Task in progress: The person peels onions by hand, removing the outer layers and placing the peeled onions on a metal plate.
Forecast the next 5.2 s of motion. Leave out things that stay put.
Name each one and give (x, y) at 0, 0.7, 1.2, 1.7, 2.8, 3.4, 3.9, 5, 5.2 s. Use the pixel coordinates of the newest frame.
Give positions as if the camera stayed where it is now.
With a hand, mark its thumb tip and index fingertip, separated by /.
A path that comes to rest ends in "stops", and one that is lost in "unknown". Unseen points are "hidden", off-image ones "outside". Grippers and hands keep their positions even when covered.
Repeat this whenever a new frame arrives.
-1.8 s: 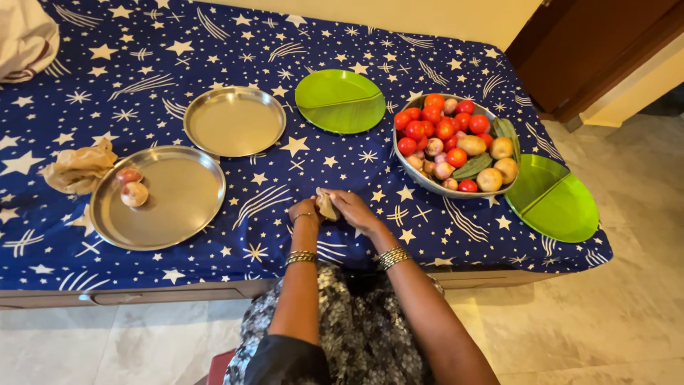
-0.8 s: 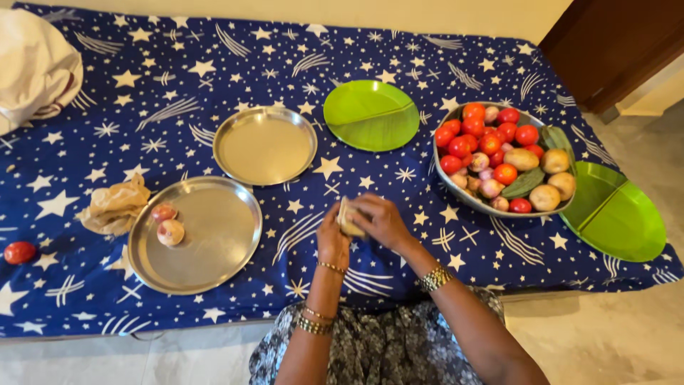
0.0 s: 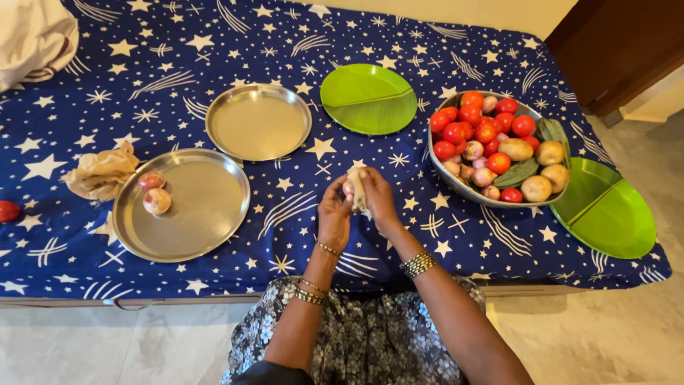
small beige cloth: (358, 187) (350, 188) (340, 189) (352, 192) (342, 196) (355, 199) (331, 201) (333, 194) (338, 197)
left hand: (352, 195)/(346, 179) (348, 198)/(344, 181) (340, 195)/(342, 185) (352, 199)/(352, 187) (342, 198)/(350, 188) (336, 192)/(349, 197) (330, 193)/(342, 191) stops
right hand: (364, 173)/(356, 173) (353, 180)/(355, 174) (340, 185)/(348, 173) (355, 174)/(348, 179) (343, 182)/(334, 185) (351, 179)/(345, 190) (331, 195)/(336, 188) (335, 186)/(338, 183) (344, 182)/(342, 191)

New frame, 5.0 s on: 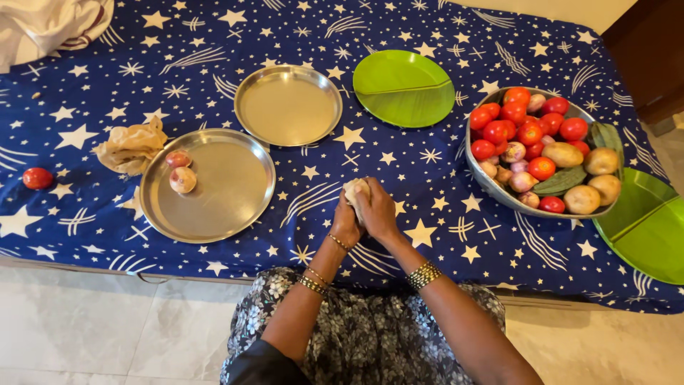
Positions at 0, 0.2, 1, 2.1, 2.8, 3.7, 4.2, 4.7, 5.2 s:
small beige cloth: (356, 194) (360, 196) (364, 187) (395, 171) (397, 173) (349, 194) (392, 177) (383, 177) (393, 179)
small pinkish onion: hidden hidden hidden (342, 184) (348, 180) (350, 182) (351, 183) (349, 189) (354, 193)
left hand: (344, 188)/(364, 190) (348, 187)/(368, 190) (357, 188)/(364, 180) (345, 184)/(341, 172) (341, 178)/(343, 167) (331, 188)/(353, 188) (330, 177)/(353, 169) (339, 175)/(351, 185) (333, 180)/(357, 178)
right hand: (360, 185)/(362, 182) (369, 180)/(365, 189) (366, 168)/(364, 174) (405, 151)/(387, 154) (406, 153)/(389, 156) (356, 182)/(348, 183) (406, 150)/(390, 161) (395, 151)/(378, 155) (403, 154)/(388, 158)

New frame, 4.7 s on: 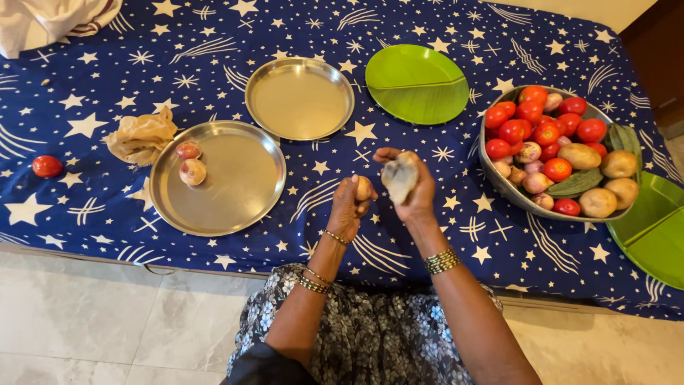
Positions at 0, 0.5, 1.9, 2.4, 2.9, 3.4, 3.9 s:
small beige cloth: (400, 178) (408, 179) (377, 185) (368, 197) (380, 178) (408, 167) (348, 168)
small pinkish onion: (362, 188) (367, 193) hidden hidden hidden (353, 177) hidden
left hand: (353, 173)/(364, 184) (347, 179)/(371, 177) (361, 182)/(350, 185) (355, 178)/(348, 181) (365, 184)/(358, 188) (354, 183)/(353, 164) (346, 177)/(352, 171)
right hand: (413, 152)/(396, 155) (419, 155)/(403, 159) (404, 157)/(368, 158) (369, 192)/(363, 175) (385, 173)/(383, 157) (414, 165)/(417, 158) (347, 205)/(354, 180)

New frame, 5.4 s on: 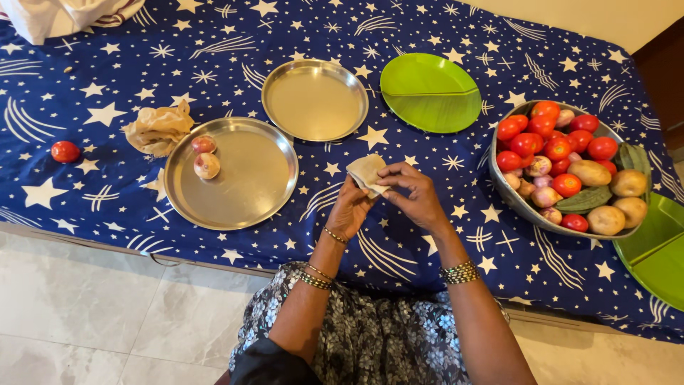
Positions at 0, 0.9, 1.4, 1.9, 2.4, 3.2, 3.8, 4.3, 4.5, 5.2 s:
small beige cloth: (368, 173) (367, 175) (375, 184) (383, 184) (380, 186) (410, 173) (383, 184) (364, 189) (379, 177) (418, 179)
small pinkish onion: hidden hidden hidden hidden hidden (370, 177) (376, 186) (381, 193) (383, 196) (408, 186)
left hand: (366, 189)/(365, 165) (365, 189)/(365, 167) (368, 180)/(368, 170) (374, 184)/(380, 176) (375, 184)/(373, 171) (362, 181)/(367, 165) (368, 186)/(380, 180) (357, 188)/(372, 182) (369, 186)/(388, 187) (392, 194)/(398, 181)
right hand: (385, 192)/(378, 182) (378, 199)/(376, 188) (394, 179)/(388, 159) (397, 173)/(392, 170) (392, 173)/(391, 168) (423, 163)/(408, 166) (375, 181)/(377, 170) (372, 179)/(372, 174) (382, 178)/(372, 180) (427, 160)/(411, 163)

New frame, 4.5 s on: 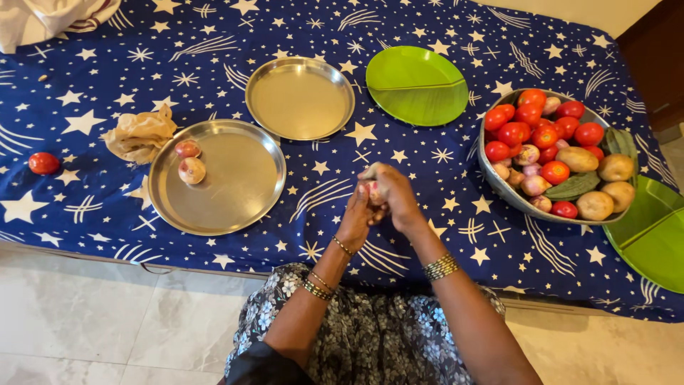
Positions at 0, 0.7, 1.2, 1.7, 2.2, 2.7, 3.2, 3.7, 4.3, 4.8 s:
small beige cloth: (370, 173) (410, 174) (395, 173) (411, 182) (368, 186) (410, 177) (370, 185) (396, 170) (393, 181) (362, 188)
small pinkish onion: (375, 192) (400, 181) (378, 177) (379, 186) (373, 183) (368, 181) (375, 183) (382, 186) (380, 192) hidden
left hand: (360, 183)/(380, 183) (384, 191)/(389, 177) (371, 182)/(368, 173) (383, 197)/(375, 174) (364, 182)/(375, 180) (358, 177)/(368, 168) (369, 187)/(378, 182) (379, 188)/(388, 182) (369, 186)/(378, 184) (362, 190)/(372, 186)
right hand: (374, 174)/(364, 177) (418, 154)/(402, 158) (413, 159)/(388, 159) (425, 159)/(409, 160) (356, 192)/(365, 179) (428, 155)/(412, 155) (368, 184)/(373, 178) (398, 168)/(393, 173) (405, 168)/(384, 169) (359, 195)/(363, 182)

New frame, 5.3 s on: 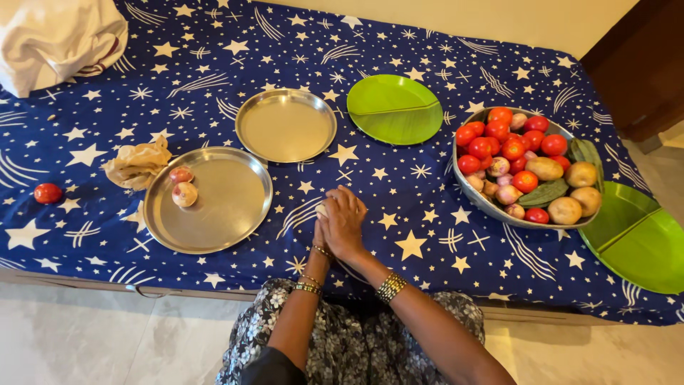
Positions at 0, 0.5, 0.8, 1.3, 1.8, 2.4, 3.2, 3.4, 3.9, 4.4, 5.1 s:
small beige cloth: (322, 210) (353, 212) (348, 215) (351, 214) (352, 213) (356, 213) (379, 190) (363, 195) (364, 203) (367, 198) (368, 195)
left hand: (330, 210)/(343, 200) (335, 205)/(347, 203) (334, 205)/(348, 201) (336, 203)/(350, 203) (337, 203)/(351, 204) (339, 205)/(352, 204) (360, 199)/(356, 184) (358, 188)/(358, 181) (346, 182)/(356, 183) (337, 179)/(354, 180) (362, 185)/(365, 178)
right hand: (320, 215)/(325, 203) (348, 206)/(337, 204) (344, 212)/(335, 204) (348, 208)/(337, 204) (347, 208)/(337, 205) (353, 204)/(342, 204) (401, 168)/(371, 162) (377, 182)/(355, 172) (375, 180)/(369, 165) (367, 184)/(377, 179) (397, 175)/(394, 168)

